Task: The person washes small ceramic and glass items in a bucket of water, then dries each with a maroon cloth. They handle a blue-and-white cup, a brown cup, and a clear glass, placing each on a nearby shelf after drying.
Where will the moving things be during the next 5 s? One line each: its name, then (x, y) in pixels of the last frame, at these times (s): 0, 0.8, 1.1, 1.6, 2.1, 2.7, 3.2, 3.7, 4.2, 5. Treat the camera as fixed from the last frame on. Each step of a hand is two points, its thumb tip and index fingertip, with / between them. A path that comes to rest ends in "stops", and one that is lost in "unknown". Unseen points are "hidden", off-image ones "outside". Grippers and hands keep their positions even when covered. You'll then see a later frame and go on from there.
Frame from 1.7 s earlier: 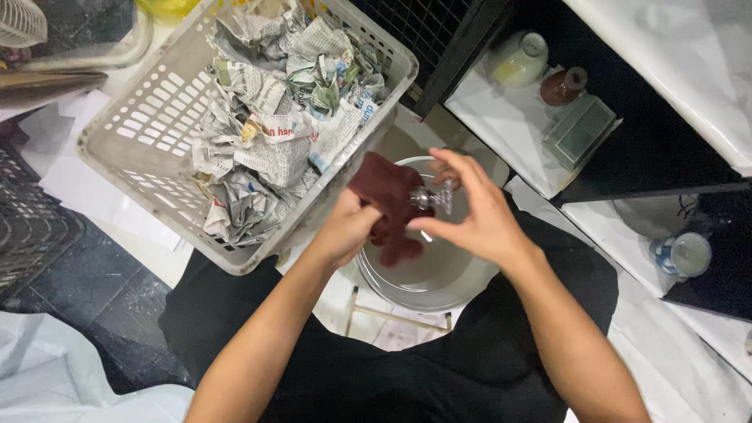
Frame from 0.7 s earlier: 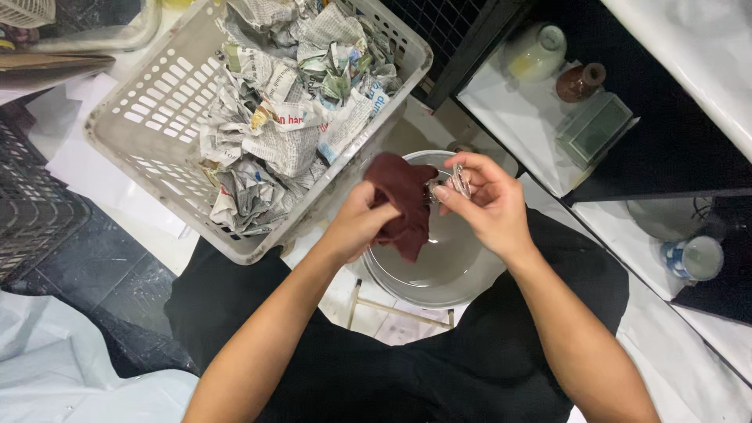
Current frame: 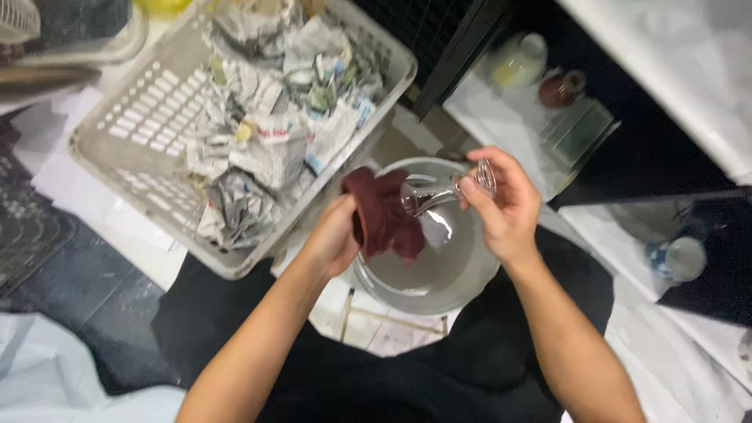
maroon cloth: (381, 211) (381, 202) (391, 202) (395, 204) (395, 205) (393, 226) (395, 205) (409, 217) (400, 203) (389, 219)
clear flared glass vase: (444, 190) (462, 169) (444, 191) (441, 206) (477, 198) (425, 217) (445, 195) (426, 220) (437, 197) (488, 152)
left hand: (368, 189)/(392, 186) (380, 203)/(388, 192) (387, 209)/(398, 192) (396, 217)/(403, 192) (394, 217)/(396, 200) (416, 221)/(416, 204) (385, 227)/(397, 206) (405, 222)/(413, 205) (421, 234)/(418, 223) (396, 216)/(396, 204)
right hand: (464, 183)/(470, 156) (489, 166)/(498, 146) (473, 174)/(471, 157) (466, 198)/(473, 171) (509, 186)/(522, 165) (445, 206)/(448, 184) (447, 175)/(445, 170) (442, 192)/(445, 186) (424, 196)/(431, 187) (495, 132)/(511, 130)

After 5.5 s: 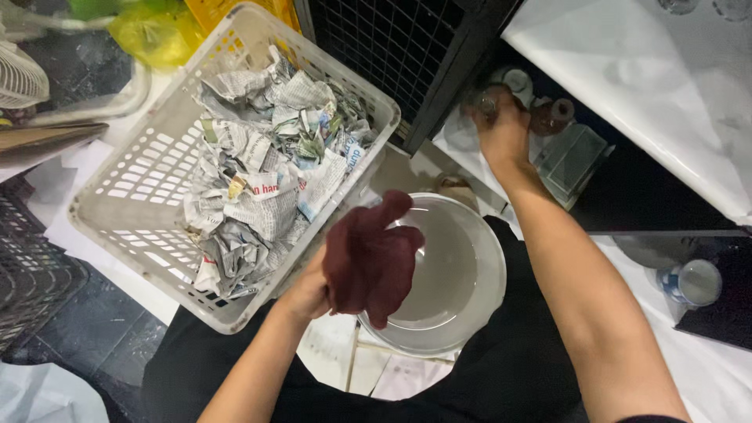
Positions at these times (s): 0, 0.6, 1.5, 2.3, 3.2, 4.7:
maroon cloth: (371, 258) (308, 262) (241, 310) (267, 267) stops
small clear glass: (678, 5) (678, 5) (653, 29) (417, 247) (411, 272) (400, 295)
left hand: (343, 263)/(357, 232) (282, 293)/(298, 212) (220, 330)/(247, 280) (271, 300)/(233, 283) (326, 307)/(340, 297) (401, 299)/(396, 291)
right hand: (471, 112)/(489, 90) (500, 198)/(502, 189) outside/(702, 2) (411, 266)/(417, 251) (402, 287)/(409, 268) (396, 279)/(393, 286)

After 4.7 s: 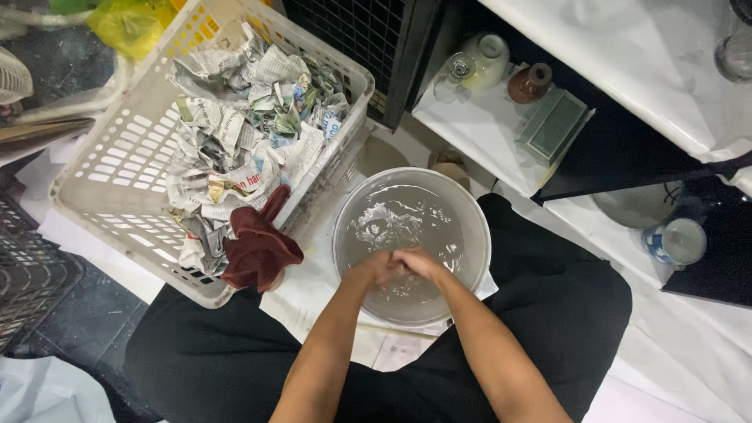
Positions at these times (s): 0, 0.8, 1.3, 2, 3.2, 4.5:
maroon cloth: (260, 244) (260, 244) (260, 244) (260, 244) (260, 244) (256, 221)
small clear glass: (399, 270) (400, 266) (405, 265) (407, 264) (399, 235) (406, 232)
left hand: (400, 273)/(395, 266) (400, 277)/(394, 259) (399, 278)/(391, 274) (406, 271)/(392, 272) (395, 242)/(390, 247) (294, 238)/(320, 228)
right hand: (395, 255)/(393, 263) (401, 253)/(394, 261) (405, 243)/(405, 251) (403, 255)/(403, 257) (403, 216)/(403, 226) (420, 239)/(419, 239)

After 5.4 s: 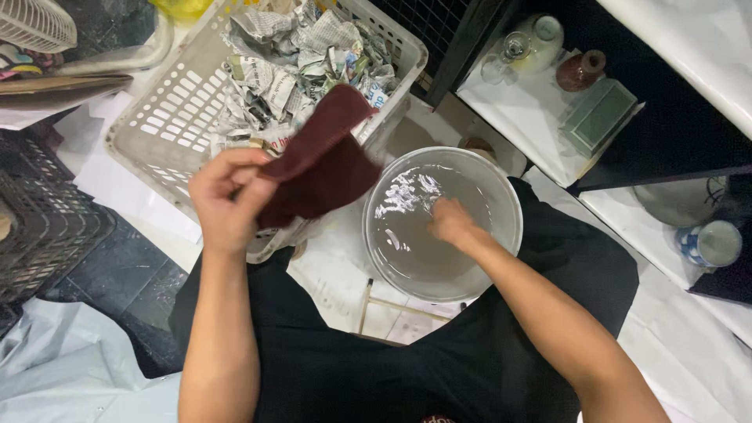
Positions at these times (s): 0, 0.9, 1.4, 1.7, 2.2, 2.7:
maroon cloth: (320, 162) (350, 184) (394, 196) (384, 185) (387, 195) (394, 188)
small clear glass: (432, 211) (436, 172) (416, 201) (381, 214) (367, 202) (412, 218)
left hand: (271, 174)/(270, 157) (373, 173)/(382, 162) (400, 177)/(409, 163) (381, 163)/(384, 156) (354, 151)/(357, 145) (395, 178)/(388, 175)
right hand: (438, 223)/(440, 220) (428, 199)/(425, 169) (410, 207)/(413, 173) (428, 177)/(429, 157) (428, 189)/(407, 188) (414, 197)/(416, 169)

